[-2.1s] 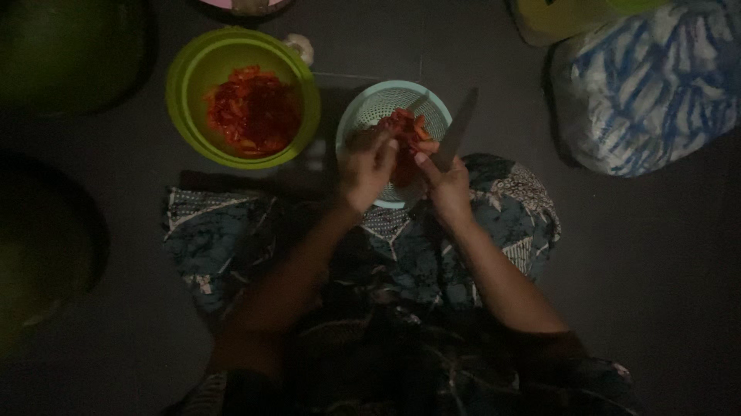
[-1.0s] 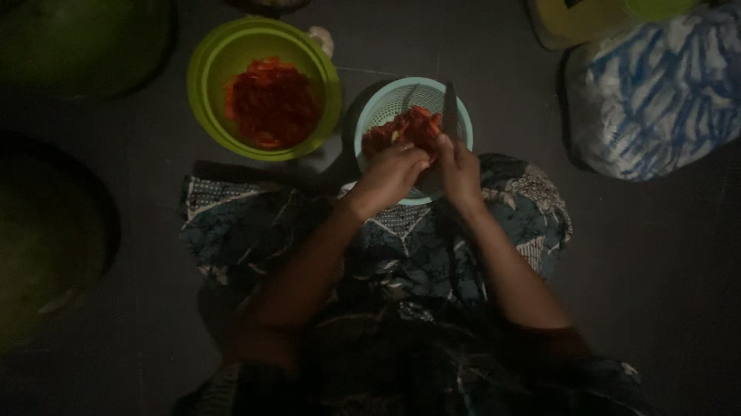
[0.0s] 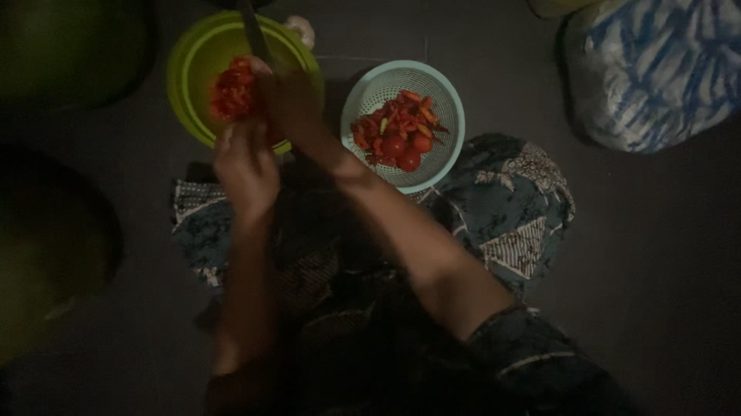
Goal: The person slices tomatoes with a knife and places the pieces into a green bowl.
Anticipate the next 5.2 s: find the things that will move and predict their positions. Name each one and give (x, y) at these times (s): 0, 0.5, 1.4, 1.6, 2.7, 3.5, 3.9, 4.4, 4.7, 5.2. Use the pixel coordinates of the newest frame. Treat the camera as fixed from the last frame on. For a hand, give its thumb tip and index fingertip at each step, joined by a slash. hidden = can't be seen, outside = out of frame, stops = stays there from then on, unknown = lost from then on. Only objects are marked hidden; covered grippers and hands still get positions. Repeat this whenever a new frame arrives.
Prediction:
kitchen knife: (259, 46) (441, 98) (453, 114) (511, 86) (447, 108) (446, 111) (481, 107) (446, 108) (467, 101) (458, 109)
left hand: (258, 129)/(259, 120) (324, 145)/(319, 143) (412, 127)/(411, 114) (412, 128)/(413, 109) (426, 141)/(424, 132) (411, 144)/(420, 142) (376, 100)/(379, 125) (409, 134)/(403, 130) (419, 139)/(421, 128) (414, 141)/(414, 141)
right hand: (257, 91)/(253, 71) (418, 98)/(415, 104) (462, 111)/(438, 119) (505, 95)/(479, 102) (444, 117)/(431, 130) (451, 119)/(431, 141) (463, 126)/(459, 139) (430, 129)/(425, 123) (441, 120)/(435, 120) (433, 130)/(427, 133)

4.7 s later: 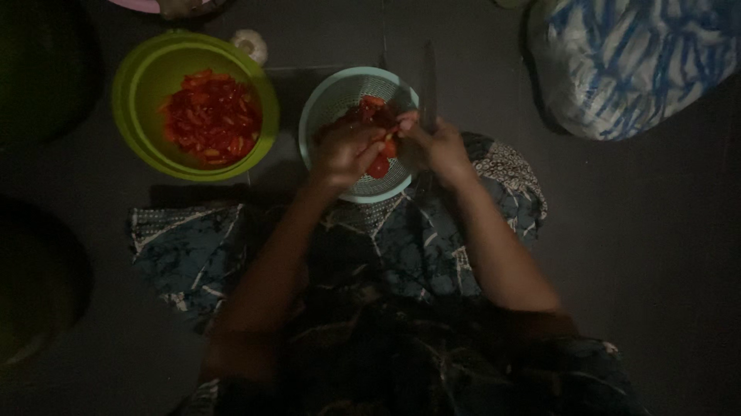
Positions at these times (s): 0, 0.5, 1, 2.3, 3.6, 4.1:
kitchen knife: (428, 99) (420, 108) (414, 121) (483, 87) (392, 121) (416, 99)
pale green chili: hidden hidden hidden (397, 130) (385, 142) hidden
left hand: (383, 143)/(384, 131) (381, 144)/(381, 144) (382, 143)/(382, 143) (251, 121)/(229, 100) (392, 146)/(388, 137) (376, 145)/(379, 134)
right hand: (404, 122)/(399, 122) (397, 132)/(393, 135) (393, 139)/(392, 136) (455, 109)/(451, 97) (399, 130)/(393, 127) (423, 104)/(408, 131)

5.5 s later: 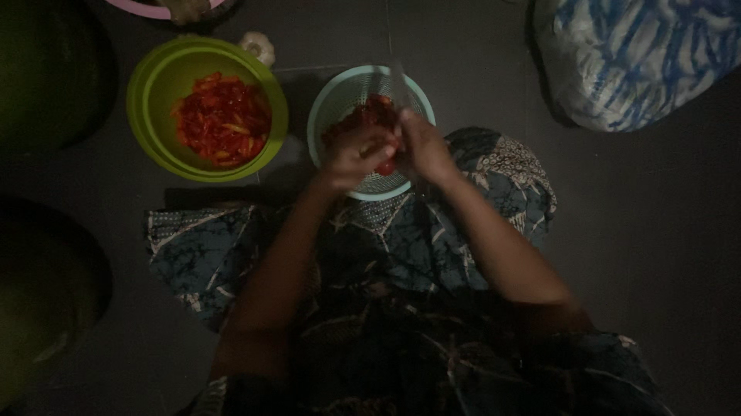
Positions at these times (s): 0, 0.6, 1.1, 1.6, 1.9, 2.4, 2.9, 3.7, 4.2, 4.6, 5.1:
kitchen knife: (404, 106) (421, 98) (394, 108) (436, 88) (423, 95) (413, 95) (404, 103) (401, 108) (390, 107) (381, 113) (418, 102)
left hand: (386, 150)/(389, 143) (377, 121)/(370, 128) (381, 123)/(380, 131) (369, 121)/(370, 112) (376, 119)/(374, 120) (378, 125)/(374, 119) (378, 121)/(381, 121) (369, 123)/(372, 127) (381, 131)/(373, 127) (380, 136)/(371, 128) (253, 115)/(254, 107)
right hand: (406, 109)/(397, 135) (407, 112)/(405, 126) (381, 132)/(385, 136) (416, 107)/(410, 106) (409, 119)/(408, 120) (402, 118)/(400, 120) (392, 123)/(392, 129) (388, 130)/(389, 128) (401, 122)/(386, 123) (391, 128)/(385, 124) (407, 119)/(407, 119)

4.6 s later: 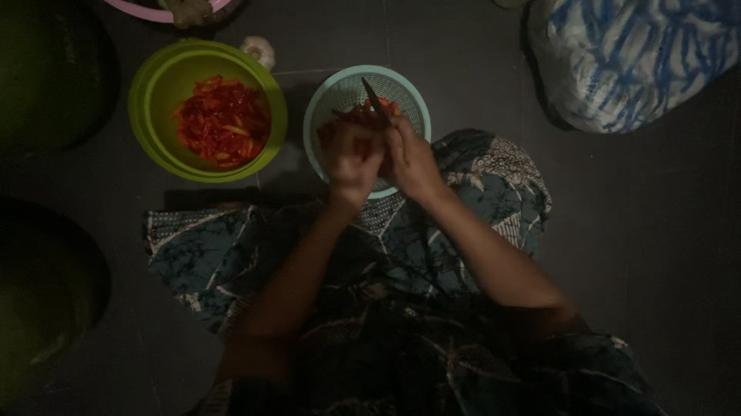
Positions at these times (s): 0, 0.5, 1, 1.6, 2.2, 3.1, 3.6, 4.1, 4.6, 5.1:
kitchen knife: (382, 116) (419, 105) (400, 112) (404, 110) (406, 115) (395, 119) (401, 113) (424, 100) (408, 105) (395, 109)
left hand: (381, 138)/(372, 130) (254, 117)/(255, 109) (354, 136)/(353, 131) (376, 137)/(379, 127) (372, 148)/(383, 141) (370, 136)/(364, 125) (387, 148)/(378, 134) (242, 113)/(238, 112) (362, 135)/(359, 145) (366, 129)/(364, 123)
right hand: (393, 131)/(386, 126) (408, 122)/(409, 122) (395, 133)/(395, 128) (387, 132)/(387, 123) (393, 139)/(390, 144) (406, 128)/(384, 123) (408, 122)/(388, 142) (409, 116)/(405, 132) (393, 124)/(394, 129) (403, 115)/(384, 129)

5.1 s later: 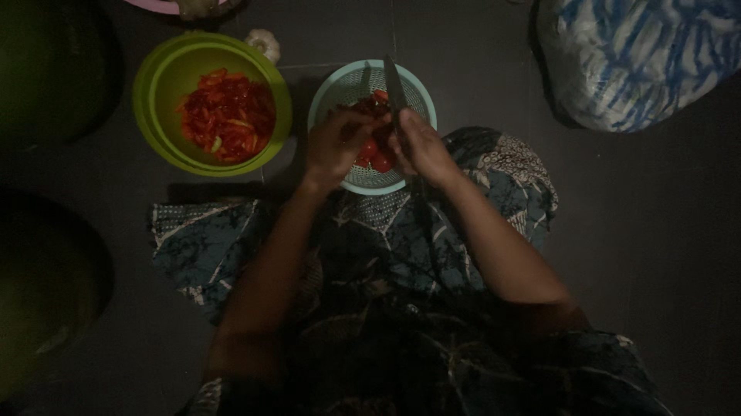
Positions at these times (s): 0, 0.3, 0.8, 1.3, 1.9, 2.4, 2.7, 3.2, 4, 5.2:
kitchen knife: (398, 104) (399, 104) (417, 95) (414, 98) (393, 104) (400, 106) (418, 98) (452, 88) (480, 84) (396, 109)
light blue plastic colander: (373, 126) (373, 126) (373, 126) (373, 126) (373, 126) (373, 126) (373, 126) (372, 128) (382, 110) (375, 133)
left hand: (369, 124)/(367, 119) (380, 137)/(381, 127) (265, 110)/(271, 104) (358, 125)/(353, 127) (386, 132)/(385, 127) (383, 140)/(381, 129) (241, 94)/(248, 87) (307, 122)/(306, 116) (298, 107)/(304, 97) (360, 132)/(361, 121)
right hand: (406, 110)/(387, 124) (403, 114)/(391, 131) (411, 108)/(402, 122) (403, 111)/(403, 117) (402, 120)/(393, 129) (401, 120)/(398, 124) (409, 117)/(405, 112) (441, 113)/(442, 117) (465, 100)/(452, 109) (403, 119)/(393, 146)

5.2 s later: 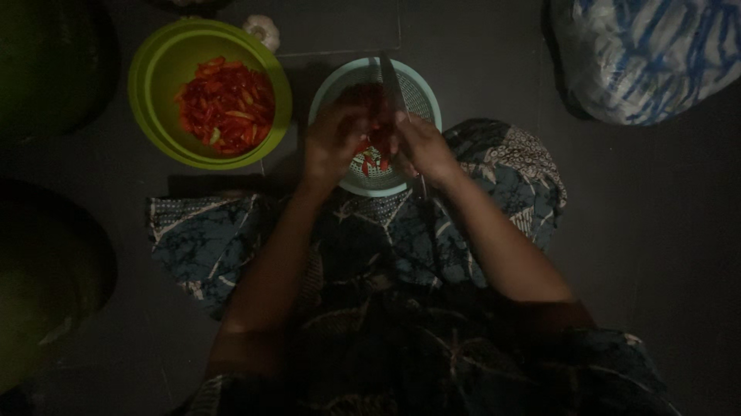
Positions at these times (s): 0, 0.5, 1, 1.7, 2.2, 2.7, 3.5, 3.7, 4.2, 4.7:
kitchen knife: (395, 102) (388, 100) (422, 82) (391, 96) (377, 111) (413, 81) (397, 94) (395, 94) (393, 91) (407, 88)
left hand: (358, 125)/(359, 114) (369, 131)/(362, 123) (310, 127)/(304, 114) (371, 136)/(368, 123) (377, 138)/(374, 131) (289, 132)/(274, 115) (365, 125)/(362, 109) (368, 122)/(361, 112) (371, 128)/(369, 119) (375, 135)/(374, 125)
right hand: (402, 112)/(392, 139) (397, 116)/(386, 133) (423, 95)/(405, 107) (402, 114)/(398, 131) (391, 126)/(382, 119) (410, 106)/(406, 105) (399, 103)/(392, 130) (402, 105)/(395, 133) (398, 106)/(390, 125) (405, 103)/(397, 123)

